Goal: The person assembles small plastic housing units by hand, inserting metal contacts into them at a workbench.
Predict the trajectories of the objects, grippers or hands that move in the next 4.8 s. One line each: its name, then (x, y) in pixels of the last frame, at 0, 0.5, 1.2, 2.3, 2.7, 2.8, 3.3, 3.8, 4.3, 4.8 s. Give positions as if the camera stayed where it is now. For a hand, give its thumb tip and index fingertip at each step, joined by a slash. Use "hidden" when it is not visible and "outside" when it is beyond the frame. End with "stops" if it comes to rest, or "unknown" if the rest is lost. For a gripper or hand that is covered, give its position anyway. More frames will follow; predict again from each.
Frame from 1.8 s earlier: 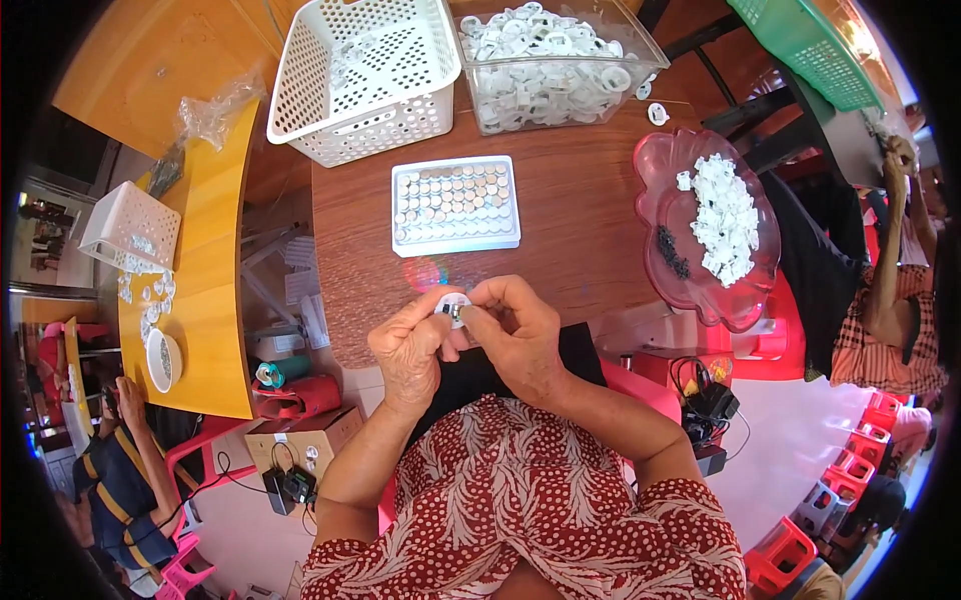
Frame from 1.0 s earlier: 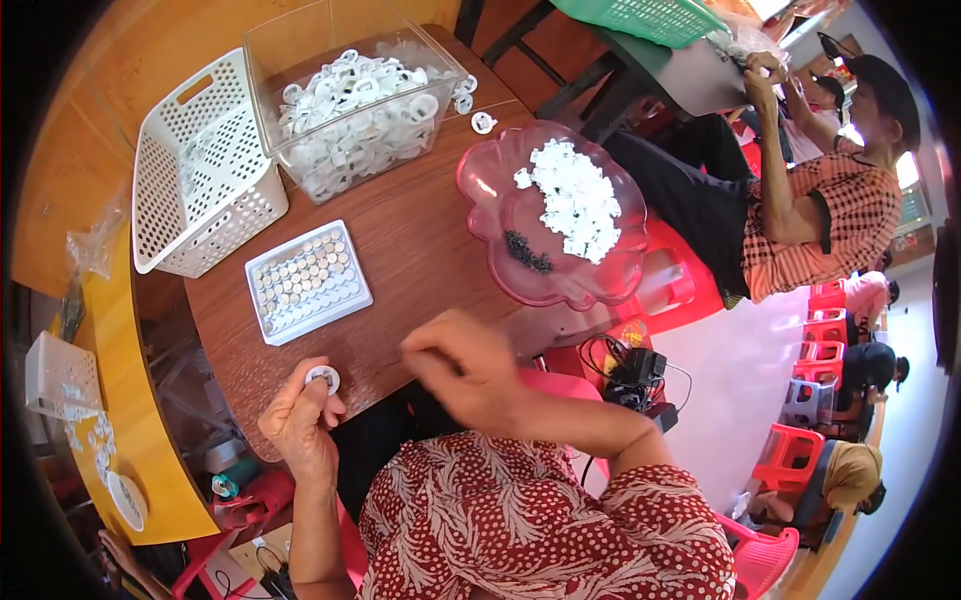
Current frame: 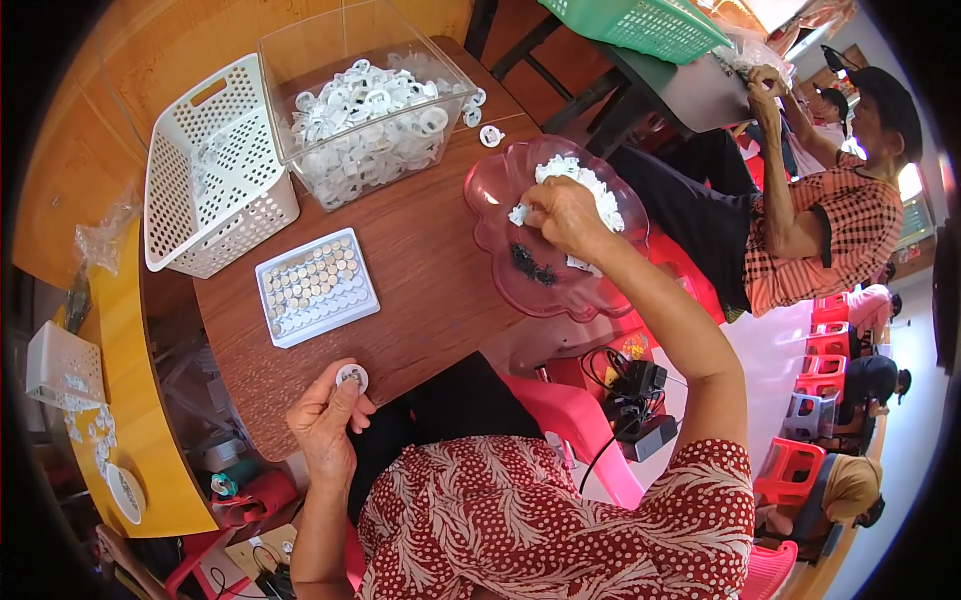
round white plastic housing: (351, 378) (354, 376) (365, 347) (342, 381) (352, 381) (353, 379) (344, 377) (336, 375) stops
small white plastic cover: hidden hidden (470, 272) (373, 396) (363, 381) (359, 383) hidden hidden hidden hidden
left hand: (351, 379)/(351, 362) (353, 377)/(356, 359) (381, 369)/(360, 330) (361, 407)/(333, 365) (364, 405)/(343, 364) (364, 403)/(345, 362) (354, 393)/(338, 353) stops
right hand: (534, 215)/(532, 205) (526, 223)/(525, 213) (469, 276)/(478, 276) (383, 393)/(381, 391) (376, 377)/(375, 374) (372, 376)/(371, 371) (352, 373)/(343, 371) (345, 372)/(338, 369) (352, 397)/(343, 371) (351, 401)/(344, 375)

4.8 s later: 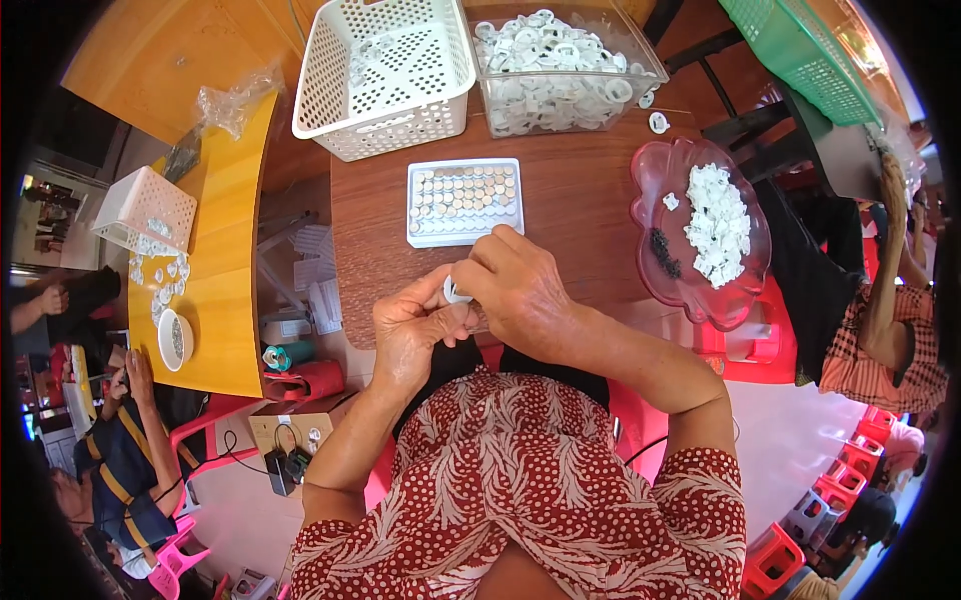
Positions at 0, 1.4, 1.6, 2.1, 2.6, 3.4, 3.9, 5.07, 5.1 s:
round white plastic housing: (456, 289) (464, 300) (470, 302) (468, 303) (466, 296) (391, 159) (350, 81) stops
left hand: (466, 306)/(462, 265) (456, 310)/(468, 280) (460, 311)/(474, 281) (458, 298)/(472, 285) (457, 297)/(468, 274) (334, 66)/(323, 58) (434, 220)/(432, 192) (460, 260)/(458, 232) (462, 264)/(460, 235)
right hand: (468, 316)/(474, 289) (475, 301)/(484, 299) (480, 302)/(487, 301) (477, 302)/(489, 300) (479, 292)/(489, 297) (569, 187)/(566, 185) (525, 55)/(529, 45) (475, 244)/(469, 243) (477, 243)/(471, 244)

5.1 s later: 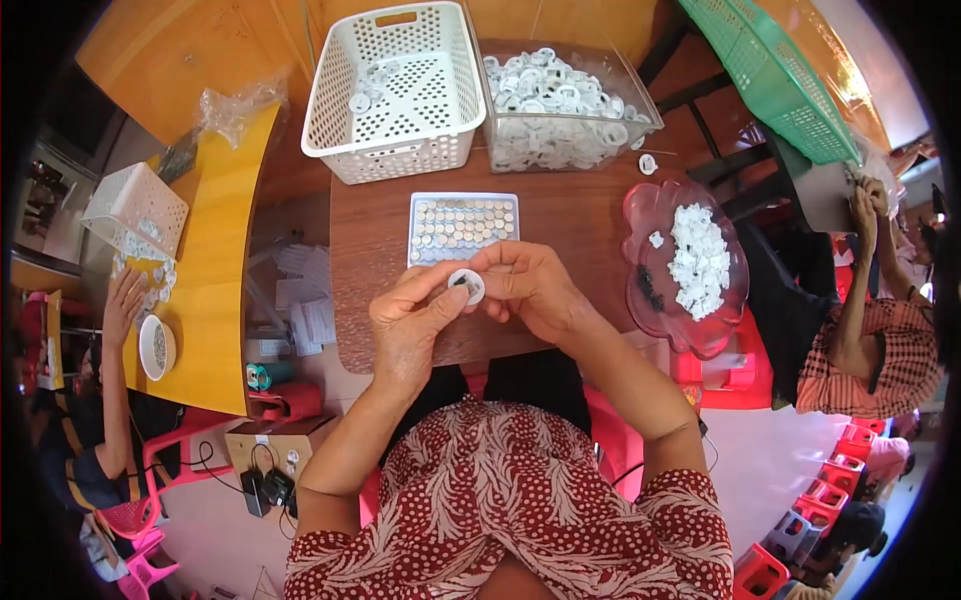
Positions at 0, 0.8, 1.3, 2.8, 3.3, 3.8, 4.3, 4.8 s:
round white plastic housing: (466, 286) (444, 311) (406, 307) (456, 315) (462, 326) (461, 323) stops
left hand: (465, 292)/(464, 265) (436, 313)/(444, 291) (399, 310)/(406, 292) (453, 329)/(455, 301) (463, 340)/(468, 314) (462, 333)/(464, 311) (459, 328)/(461, 307) (452, 322)/(455, 304)
right hand: (479, 273)/(472, 274) (462, 286)/(465, 289) (425, 263)/(427, 255) (472, 334)/(478, 325) (470, 338)/(484, 333) (473, 320)/(482, 319) (514, 240)/(505, 230) (518, 247)/(514, 239)

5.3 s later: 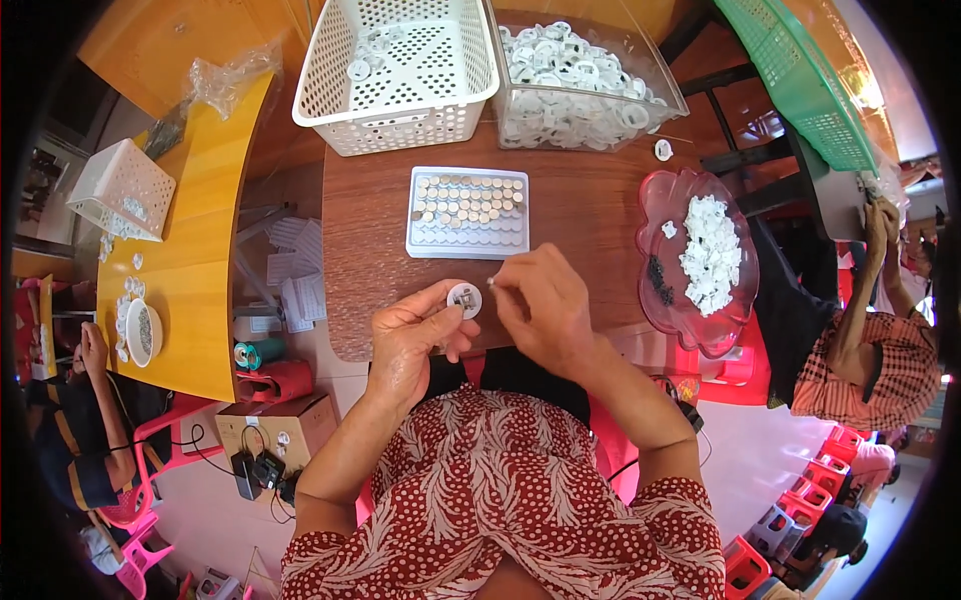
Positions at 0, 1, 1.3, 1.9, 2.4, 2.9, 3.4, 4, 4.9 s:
round white plastic housing: (464, 300) (481, 312) (480, 318) (476, 311) (475, 306) (465, 306) stops
silver button cell: (491, 282) (481, 315) hidden hidden hidden hidden hidden hidden hidden
left hand: (456, 309)/(463, 285) (480, 327)/(484, 298) (479, 330)/(485, 302) (477, 324)/(482, 296) (474, 321)/(476, 288) (462, 318)/(467, 288) (452, 306)/(460, 275) (448, 306)/(461, 281) (462, 299)/(465, 283)
right hand: (505, 285)/(510, 281) (494, 315)/(494, 306) (495, 315)/(499, 309) (487, 309)/(498, 307) (480, 306)/(485, 298) (474, 304)/(480, 301) (470, 296)/(476, 293) (473, 302)/(479, 298) (686, 253)/(687, 246)

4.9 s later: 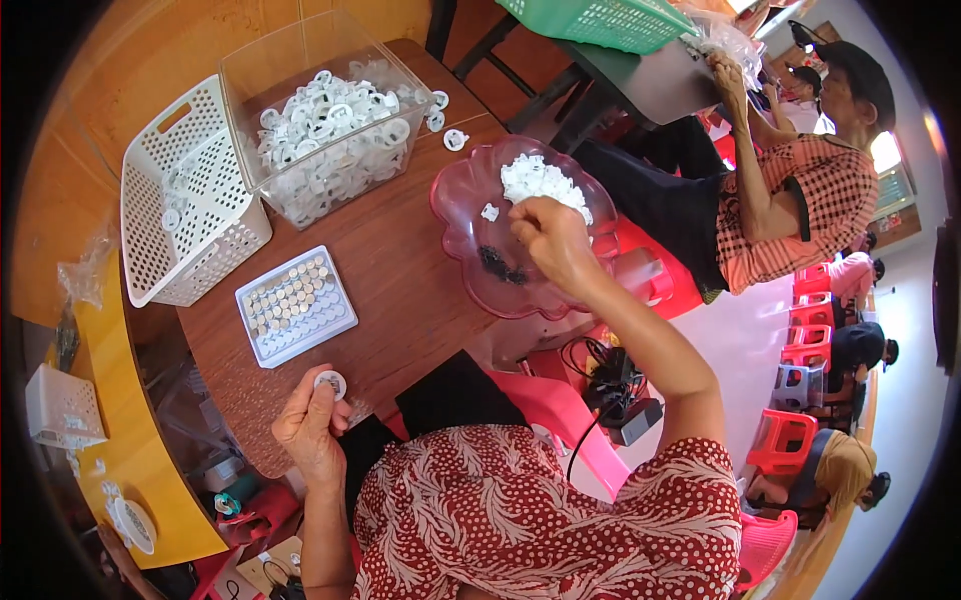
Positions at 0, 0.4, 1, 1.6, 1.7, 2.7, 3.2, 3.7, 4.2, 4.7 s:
round white plastic housing: (329, 385) (336, 384) (344, 373) (341, 385) (340, 387) (345, 394) (336, 393) (336, 399) (332, 398) (340, 391)
small white plastic cover: hidden hidden (370, 352) (342, 378) (341, 390) hidden hidden hidden hidden hidden
left hand: (323, 384)/(322, 368) (334, 385)/(333, 367) (348, 385)/(338, 355) (347, 399)/(337, 366) (346, 401)/(338, 367) (354, 408)/(341, 369) (342, 400)/(336, 372) (330, 404)/(332, 377) (329, 405)/(326, 377) (338, 401)/(334, 373)
right hand: (516, 225)/(515, 217) (503, 212)/(502, 205) (378, 345)/(383, 341) (350, 377)/(351, 371) (350, 386)/(348, 378) (356, 397)/(351, 383) (346, 385)/(346, 372) (341, 397)/(353, 387) (343, 394)/(349, 390) (344, 386)/(354, 387)

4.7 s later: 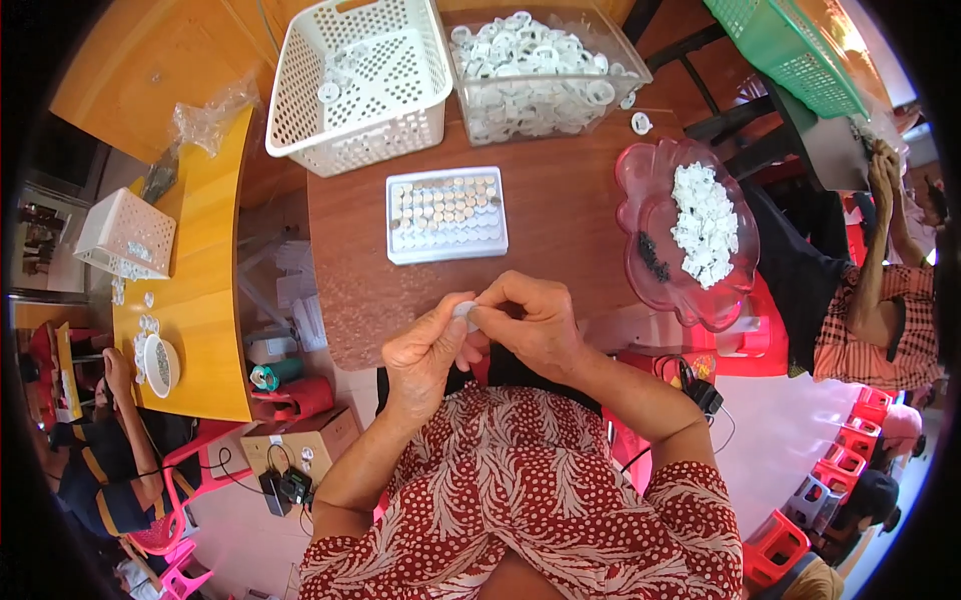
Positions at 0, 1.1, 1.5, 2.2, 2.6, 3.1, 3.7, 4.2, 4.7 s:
round white plastic housing: hidden hidden hidden (497, 160) (465, 273) (476, 288) (471, 310) (456, 316) (455, 323)
round white plastic housing: hidden hidden hidden hidden hidden (480, 304) (531, 243) (518, 238) (518, 238)
left hand: (460, 324)/(465, 296) (378, 182)/(361, 146) (427, 253)/(419, 219) (442, 238)/(447, 216) (453, 258)/(468, 245) (470, 290)/(479, 268) (453, 296)/(477, 284) (437, 302)/(471, 286) (431, 306)/(460, 287)
right hand: (474, 312)/(482, 316) (517, 78)/(514, 68) (506, 78)/(506, 75) (515, 155)/(512, 136) (483, 278)/(476, 265) (492, 294)/(488, 279) (549, 242)/(548, 235) (546, 242)/(548, 231) (483, 334)/(484, 303)

